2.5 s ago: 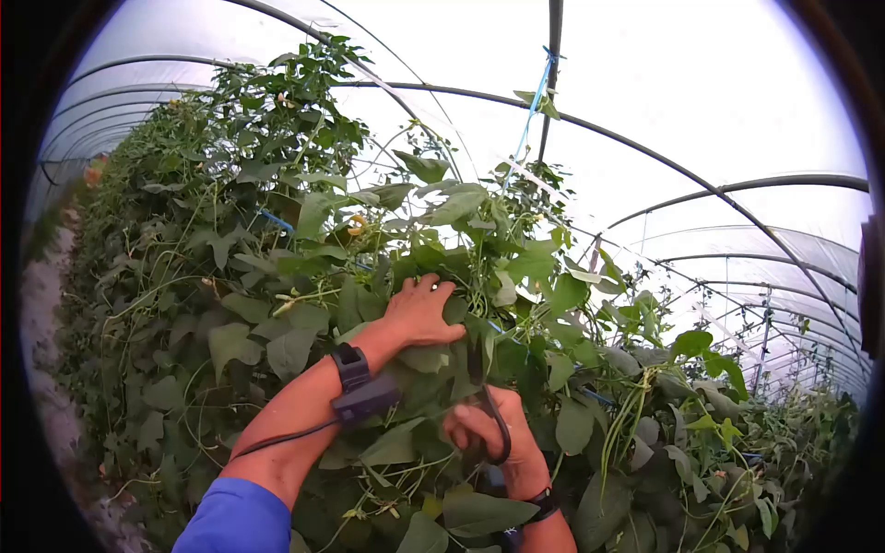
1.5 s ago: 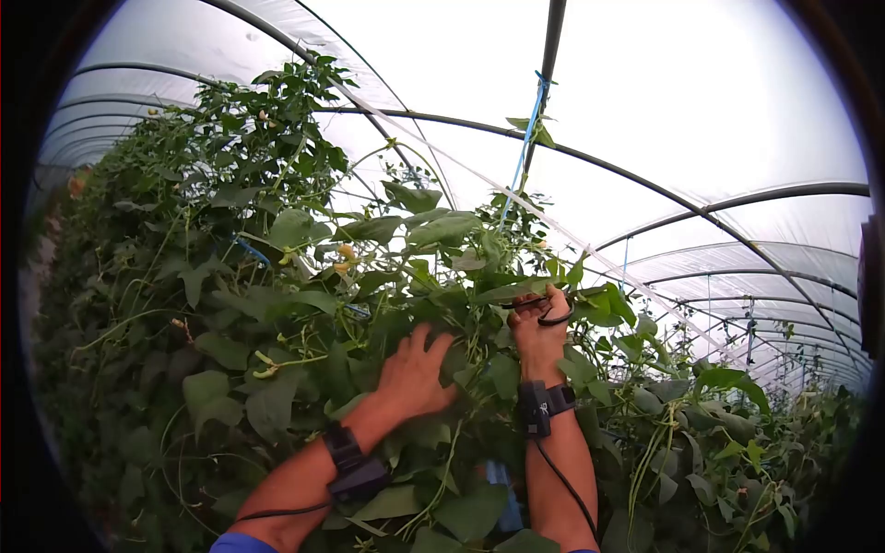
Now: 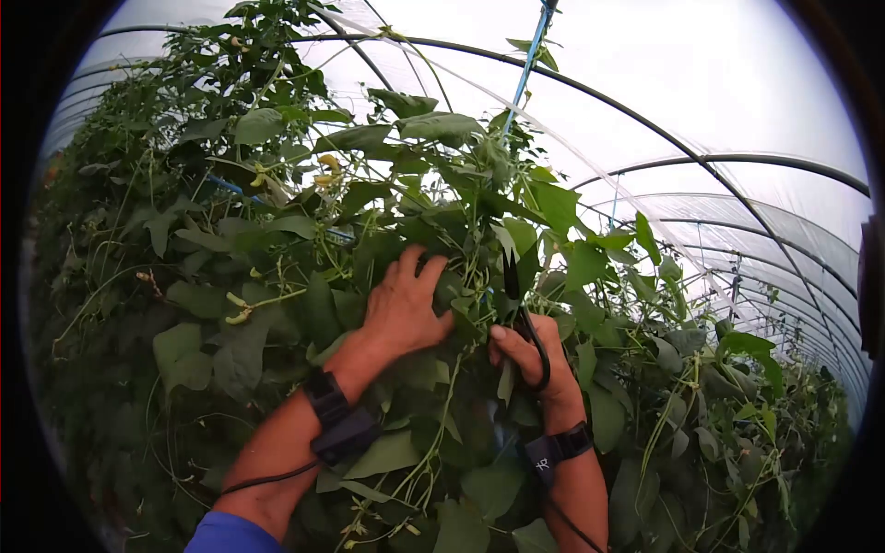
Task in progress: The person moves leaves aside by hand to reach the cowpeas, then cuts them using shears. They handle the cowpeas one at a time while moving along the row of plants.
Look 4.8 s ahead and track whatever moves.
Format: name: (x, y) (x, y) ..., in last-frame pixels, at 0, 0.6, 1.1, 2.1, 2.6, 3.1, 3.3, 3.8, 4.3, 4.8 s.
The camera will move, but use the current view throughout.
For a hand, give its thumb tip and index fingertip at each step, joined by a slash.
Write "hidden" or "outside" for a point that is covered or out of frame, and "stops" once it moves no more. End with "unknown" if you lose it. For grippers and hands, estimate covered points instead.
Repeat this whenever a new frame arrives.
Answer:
black metal shears: (520, 321) (679, 379) (666, 419) outside outside outside outside outside outside outside
leafy cowpea vine clump: (431, 249) (426, 244) (433, 252) (430, 254) (439, 273) (434, 295) stops
trailing cowpea shoot with leaves: (747, 408) (747, 408) (747, 408) (747, 408) (747, 408) (747, 408) (743, 440) (705, 500) outside outside
left hand: (450, 310)/(441, 259) (448, 305)/(439, 257) (440, 301)/(439, 258) (438, 299)/(436, 255) (454, 335)/(464, 285) (717, 454)/(762, 408) (696, 457)/(721, 434) (666, 535)/(673, 528) outside outside
right hand: (497, 329)/(498, 344) (682, 352)/(671, 345) (680, 397)/(663, 396) outside outside outside outside outside outside outside

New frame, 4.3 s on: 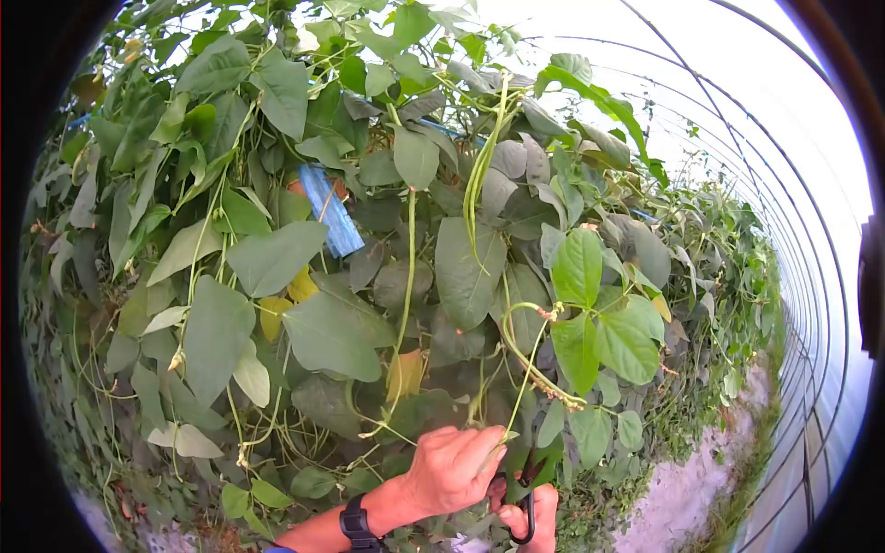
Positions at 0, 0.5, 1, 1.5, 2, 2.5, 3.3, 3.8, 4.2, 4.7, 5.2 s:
black metal shears: (524, 495) (487, 471) (480, 463) (492, 488) (555, 511) (564, 508) (531, 521) (523, 529) (509, 541) outside outside
trailing cowpea shoot with leaves: (532, 362) (495, 381) (478, 381) (587, 428) (587, 428) (587, 428) (545, 453) (531, 447) (529, 456) stops
left hand: (497, 449)/(496, 435) (461, 459)/(458, 454) (443, 451)/(440, 446) (452, 483)/(452, 479) (491, 524)/(491, 505) (509, 537)/(508, 512) (502, 531)/(501, 520) (455, 528)/(457, 525) (394, 524)/(396, 528) outside outside
right hand: (502, 507)/(496, 493) (465, 474)/(471, 470) (456, 463)/(462, 465) (471, 485)/(486, 495) (545, 507)/(533, 501) (580, 503)/(552, 501) (523, 513)/(535, 523) (512, 523)/(524, 533) (500, 531)/(515, 538) (444, 546)/outside outside

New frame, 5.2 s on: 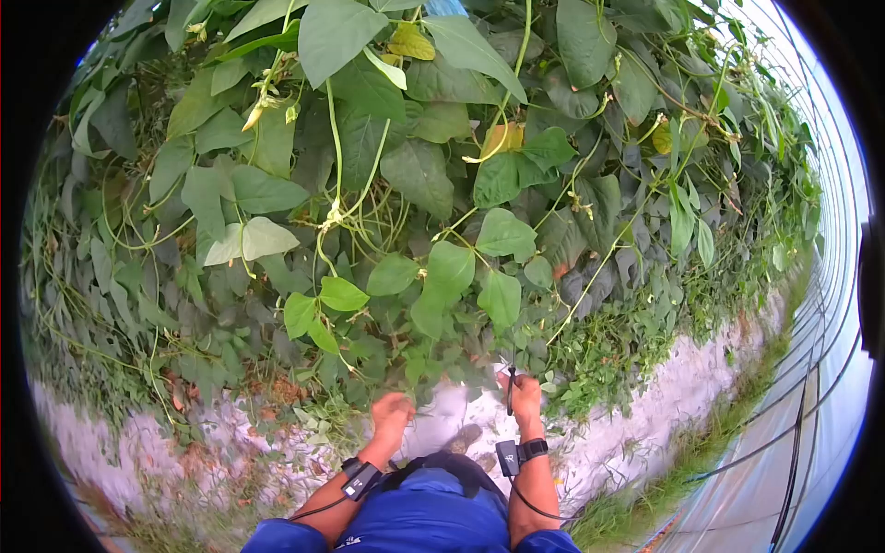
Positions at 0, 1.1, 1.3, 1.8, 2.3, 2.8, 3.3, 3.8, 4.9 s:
black metal shears: (510, 387) (520, 341) (497, 370) (448, 408) (437, 425) (445, 433) (451, 422) hidden hidden
left hand: (407, 401)/(408, 400) (414, 437)/(413, 429) (411, 431)/(406, 421) (385, 437)/(382, 428) (364, 460)/(366, 454) (374, 475)/(373, 470) (370, 466)/(374, 464) (344, 472)/(348, 469) (284, 492)/(287, 488)
right hand: (498, 375)/(509, 392) (513, 329)/(515, 344) (487, 365)/(496, 379) (441, 401)/(454, 416) (422, 429)/(433, 430) (431, 438)/(443, 437) (442, 426)/(456, 431) (380, 424)/(394, 431) (329, 434)/(338, 439)

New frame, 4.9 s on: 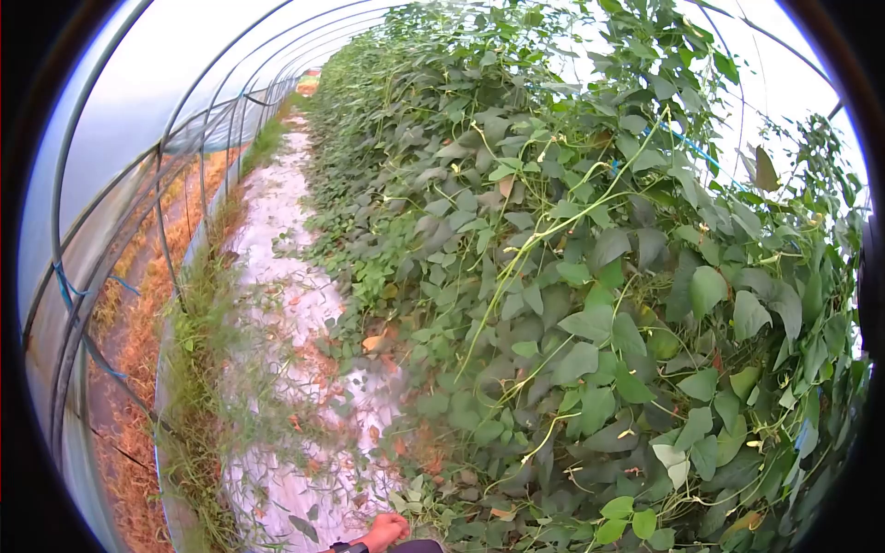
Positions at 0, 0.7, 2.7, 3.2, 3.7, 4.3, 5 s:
tangled cowpea vine bunch with pods: (650, 83) (650, 83) hidden hidden (672, 57) (680, 59) (679, 54)
left hand: (408, 524)/(409, 524) (432, 323)/(433, 323) unknown
right hand: (477, 544)/(468, 549) (515, 429)/(508, 433) unknown

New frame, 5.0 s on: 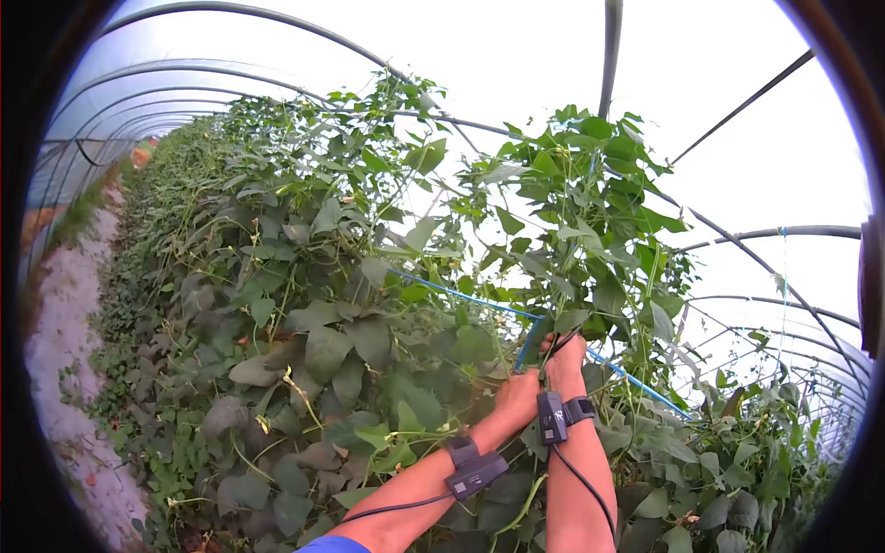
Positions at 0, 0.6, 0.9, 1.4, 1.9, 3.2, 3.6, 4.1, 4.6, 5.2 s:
black metal shears: (556, 348) (566, 363) (559, 363) (553, 363) (554, 366) (540, 385) (531, 392) (563, 434) (601, 485) (727, 417)
tangled cowpea vine bunch with pods: (578, 228) (581, 245) (581, 249) (588, 248) (588, 236) (583, 228) (584, 230) (584, 244) stops
left hand: (541, 388)/(531, 382) (524, 409)/(521, 402) (517, 407)/(517, 389) (565, 304)/(571, 291) (576, 280)/(553, 232) (565, 243)/(555, 238) (567, 250)/(564, 255) (560, 273)/(557, 277) stops
right hand: (567, 323)/(561, 326) (561, 353)/(558, 354) (555, 350)/(549, 352) (549, 352)/(546, 344) (549, 357)/(544, 347) (522, 378)/(535, 360) (516, 383)/(529, 364) (551, 394)/(549, 388) (590, 479)/(593, 477) (744, 410)/(727, 416)

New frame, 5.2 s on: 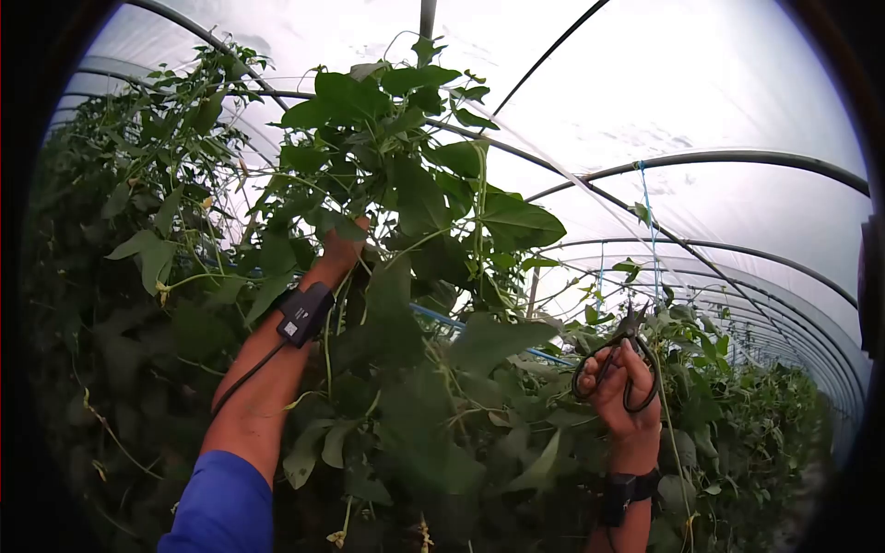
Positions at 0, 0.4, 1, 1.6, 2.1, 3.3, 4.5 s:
black metal shears: (619, 357) (559, 367) (607, 303) (374, 191) hidden (382, 235) (401, 271)
tangled cowpea vine bunch with pods: (387, 187) (390, 190) (382, 181) (353, 164) (361, 168) (390, 169) (384, 181)
left hand: (364, 228)/(360, 232) (366, 225)/(366, 228) (371, 234)/(369, 227) (370, 242)/(359, 243) (367, 264)/(359, 248) (398, 193)/(374, 186) (375, 234)/(376, 228)
right hand: (641, 343)/(619, 355) (547, 358)/(548, 376) (589, 281)/(589, 289) (356, 179)/(367, 198) (364, 209)/(369, 204) (356, 234)/(371, 232) (380, 252)/(405, 251)

